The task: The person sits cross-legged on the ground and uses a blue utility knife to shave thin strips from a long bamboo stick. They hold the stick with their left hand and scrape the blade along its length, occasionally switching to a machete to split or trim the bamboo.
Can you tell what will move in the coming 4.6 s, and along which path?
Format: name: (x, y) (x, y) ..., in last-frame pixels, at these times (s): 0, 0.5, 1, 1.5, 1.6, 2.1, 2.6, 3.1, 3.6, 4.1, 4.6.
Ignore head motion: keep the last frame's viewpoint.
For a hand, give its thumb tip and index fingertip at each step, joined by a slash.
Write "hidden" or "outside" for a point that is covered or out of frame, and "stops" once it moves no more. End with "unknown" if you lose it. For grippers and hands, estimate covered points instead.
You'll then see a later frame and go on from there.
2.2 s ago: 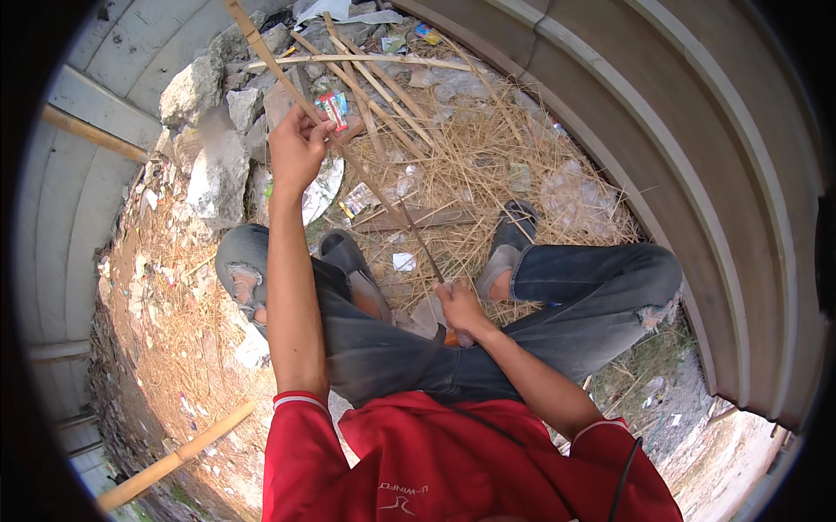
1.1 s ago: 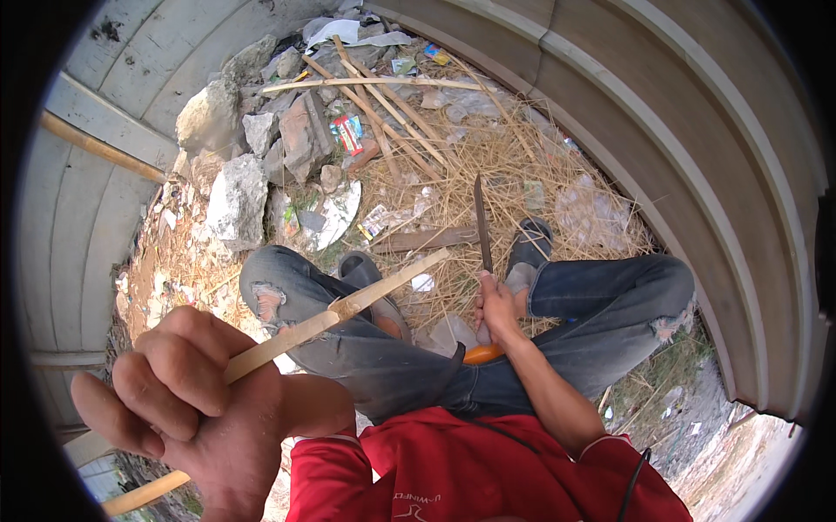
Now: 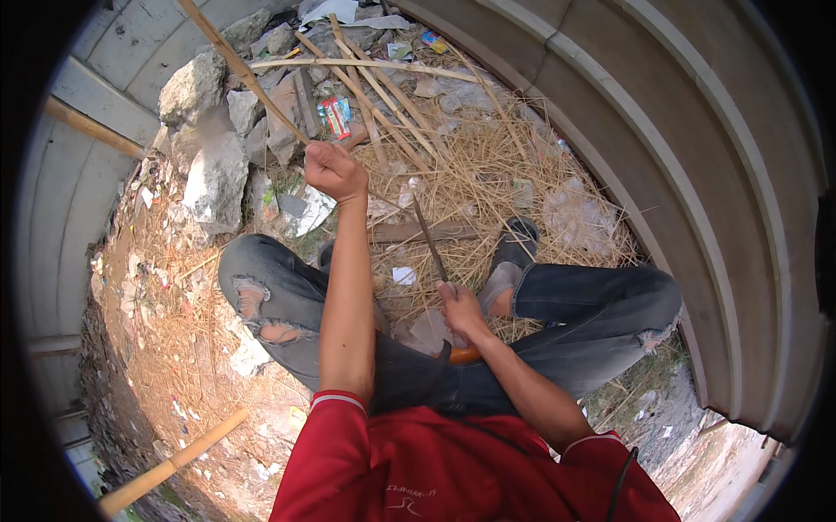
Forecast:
long thin bamboo strip: (298, 133) (307, 117) (274, 121) (327, 108) (339, 105) (312, 91) (355, 94) (374, 105) (366, 106) (360, 104) (350, 102)
machete with dark blade: (436, 261) (450, 239) (436, 240) (434, 226) (432, 257) (456, 212) (442, 233) (451, 220) (484, 176) (517, 166) (469, 180)
left hand: (308, 142)/(332, 158) (306, 136)/(335, 166) (285, 134)/(330, 149) (346, 122)/(362, 141) (359, 126)/(369, 146) (331, 102)/(354, 121) (378, 117)/(381, 116) (384, 125)/(383, 119) (379, 125)/(379, 119) (372, 130)/(375, 126) (366, 120)/(363, 115)
right hand: (439, 285)/(442, 299) (449, 270)/(451, 288) (444, 281)/(446, 299) (439, 298)/(445, 304) (441, 304)/(447, 314) (463, 266)/(464, 288) (452, 272)/(455, 291) (454, 271)/(452, 275) (456, 247)/(451, 255) (485, 229)/(472, 240) (459, 232)/(454, 242)

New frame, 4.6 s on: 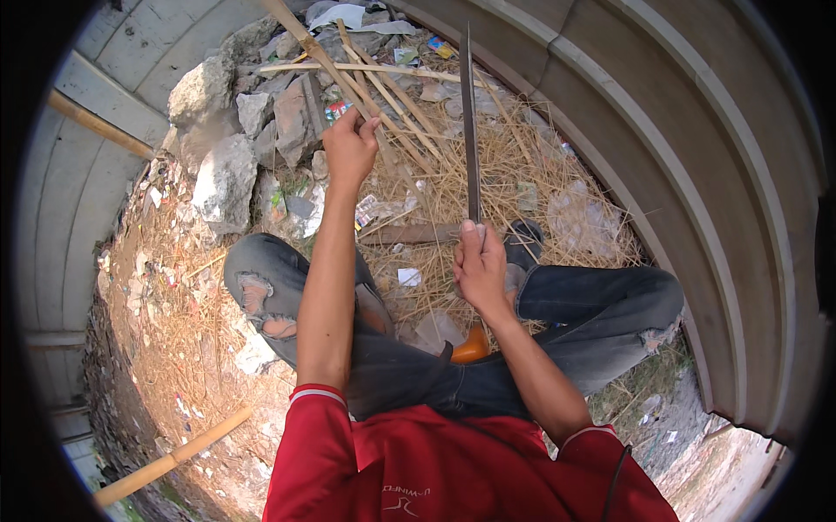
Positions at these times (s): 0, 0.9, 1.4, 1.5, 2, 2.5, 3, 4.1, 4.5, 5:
long thin bamboo strip: (358, 104) (372, 107) (358, 119) (343, 119) (349, 113) (354, 116) (346, 118) (309, 120) (261, 143) (300, 134)
machete with dark blade: (473, 180) (431, 243) (442, 276) (448, 272) (444, 258) (444, 236) (446, 226) (461, 224) (469, 205) (475, 201)
left hand: (373, 121)/(371, 117) (382, 128)/(382, 120) (369, 131)/(366, 127) (362, 131)/(358, 126) (364, 129)/(360, 122) (365, 128)/(363, 121) (356, 129)/(355, 124) (329, 129)/(329, 122) (278, 138)/(275, 129) (308, 149)/(311, 144)
right hand: (463, 231)/(458, 242) (434, 278)/(445, 291) (446, 292)/(455, 304) (452, 297)/(459, 309) (451, 290)/(462, 301) (448, 280)/(453, 292) (444, 279)/(446, 290) (444, 271)/(460, 268) (456, 262)/(466, 253) (456, 261)/(467, 258)

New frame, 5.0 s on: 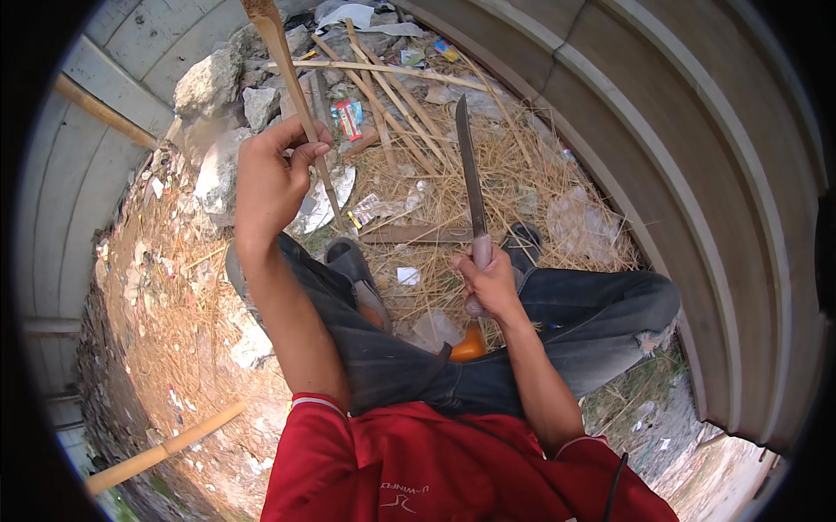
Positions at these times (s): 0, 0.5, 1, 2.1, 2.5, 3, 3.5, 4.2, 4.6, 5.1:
long thin bamboo strip: (308, 128) (241, 123) (236, 141) (344, 115) (349, 119) (328, 119) (329, 131) (327, 123) (321, 122) (337, 124)
machete with dark blade: (475, 202) (509, 200) (540, 202) (457, 228) (439, 249) (451, 267) (437, 242) (436, 249) (438, 245) (434, 288)
left hand: (316, 144)/(318, 139) (254, 110)/(254, 103) (225, 123)/(225, 114) (360, 124)/(351, 122) (365, 129)/(360, 127) (346, 130)/(342, 129) (344, 142)/(340, 141) (339, 131)/(333, 133) (340, 130)/(330, 134) (352, 127)/(340, 132)
right hand: (456, 260)/(466, 257) (473, 243)/(487, 239) (494, 215)/(500, 230) (448, 266)/(456, 270) (436, 284)/(446, 290) (450, 294)/(467, 297) (439, 278)/(446, 292) (437, 287)/(441, 299) (436, 280)/(440, 293) (441, 297)/(440, 316)

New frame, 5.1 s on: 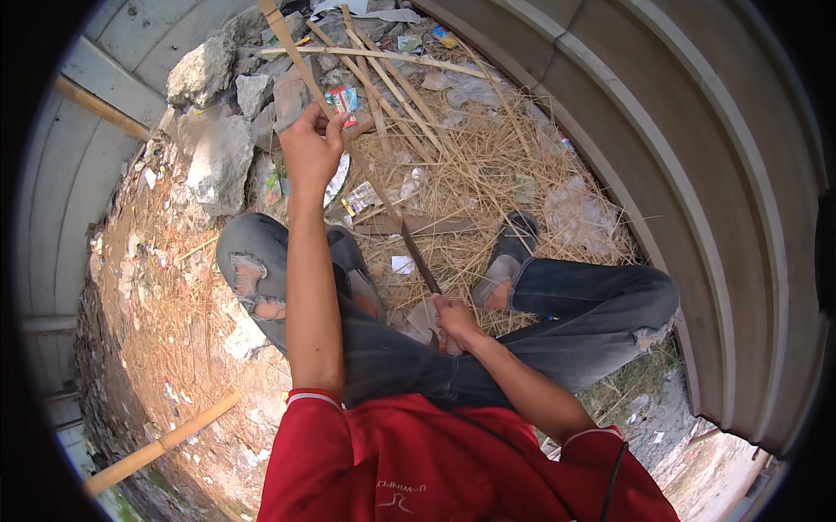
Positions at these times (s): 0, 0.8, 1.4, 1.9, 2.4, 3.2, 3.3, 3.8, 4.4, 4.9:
machete with dark blade: (427, 277) (427, 225) (416, 212) (416, 220) (408, 248) (466, 162) (450, 180) (517, 142) (464, 166) (467, 173)
left hand: (342, 113)/(330, 119) (340, 110)/(343, 110) (337, 134)/(332, 128) (337, 133)/(333, 130) (338, 133)/(334, 128) (338, 138)/(339, 133) (338, 139)/(339, 135) (351, 144)/(349, 136) (351, 134)/(351, 127) (351, 133)/(351, 126)
right hand: (434, 286)/(434, 305) (436, 262)/(437, 282) (426, 268)/(432, 285) (428, 262)/(426, 282) (424, 275)/(429, 293) (459, 233)/(443, 252) (437, 253)/(433, 265) (514, 201)/(491, 229) (450, 242)/(446, 257) (441, 245)/(443, 260)

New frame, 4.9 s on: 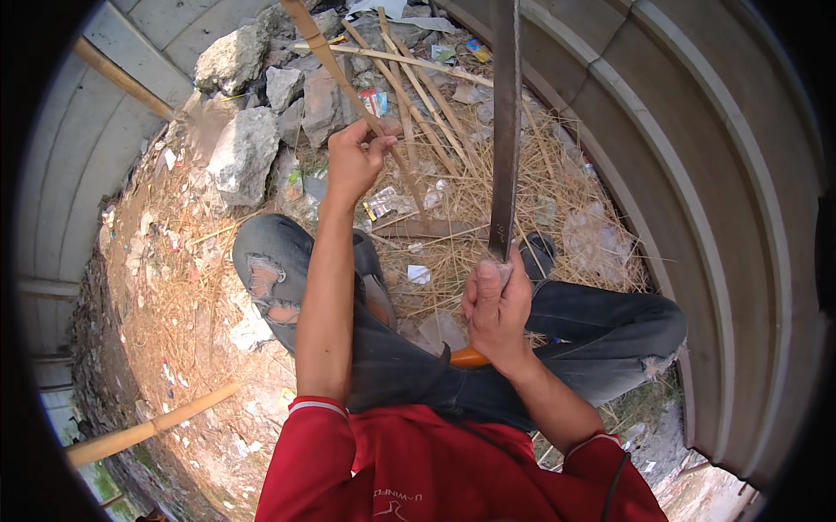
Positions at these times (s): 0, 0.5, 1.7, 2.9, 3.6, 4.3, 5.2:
machete with dark blade: (503, 196) (503, 190) (442, 247) (432, 266) (463, 221) (459, 234) (444, 249)
left hand: (386, 140)/(387, 133) (383, 144)/(383, 139) (383, 142)/(379, 133) (375, 129)/(369, 121) (388, 127)/(388, 127) (395, 133)/(389, 136) (399, 140)/(391, 138)
right hand: (471, 265)/(470, 279) (471, 261)/(468, 274) (445, 287)/(451, 296) (440, 289)/(440, 298) (459, 259)/(460, 278) (456, 270)/(456, 284) (443, 295)/(451, 307)

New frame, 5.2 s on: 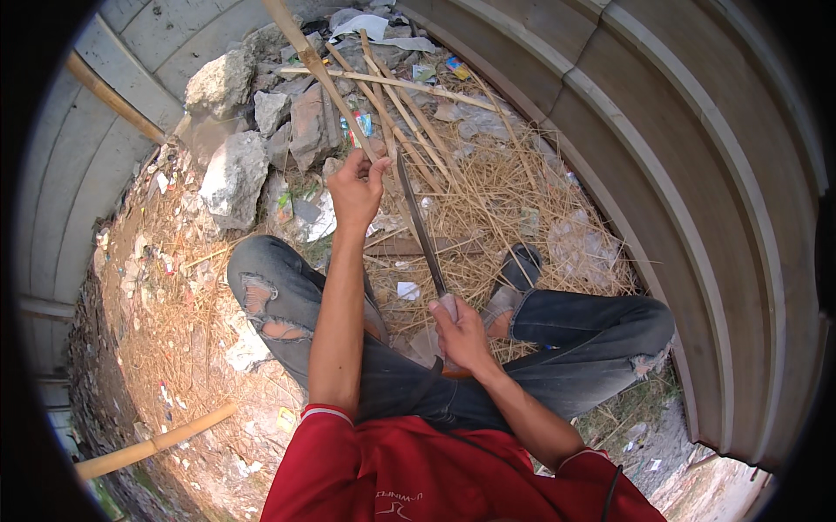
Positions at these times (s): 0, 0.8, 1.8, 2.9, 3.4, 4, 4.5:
long thin bamboo strip: (358, 133) (361, 131) (362, 137) (352, 137) (346, 137) (332, 144) (362, 145)
machete with dark blade: (431, 262) (491, 206) (427, 264) (442, 268) (446, 294) (426, 273) (438, 290)
left hand: (384, 160)/(376, 158) (380, 154)/(377, 147) (381, 166)/(374, 155) (376, 168)/(368, 164) (369, 161)/(363, 159) (361, 168)/(353, 171) (384, 175)/(376, 173)
right hand: (431, 306)/(440, 318) (483, 256)/(482, 276) (438, 305)/(443, 319) (440, 307)/(445, 317) (438, 313)/(439, 327) (425, 302)/(432, 310) (433, 314)/(443, 323)

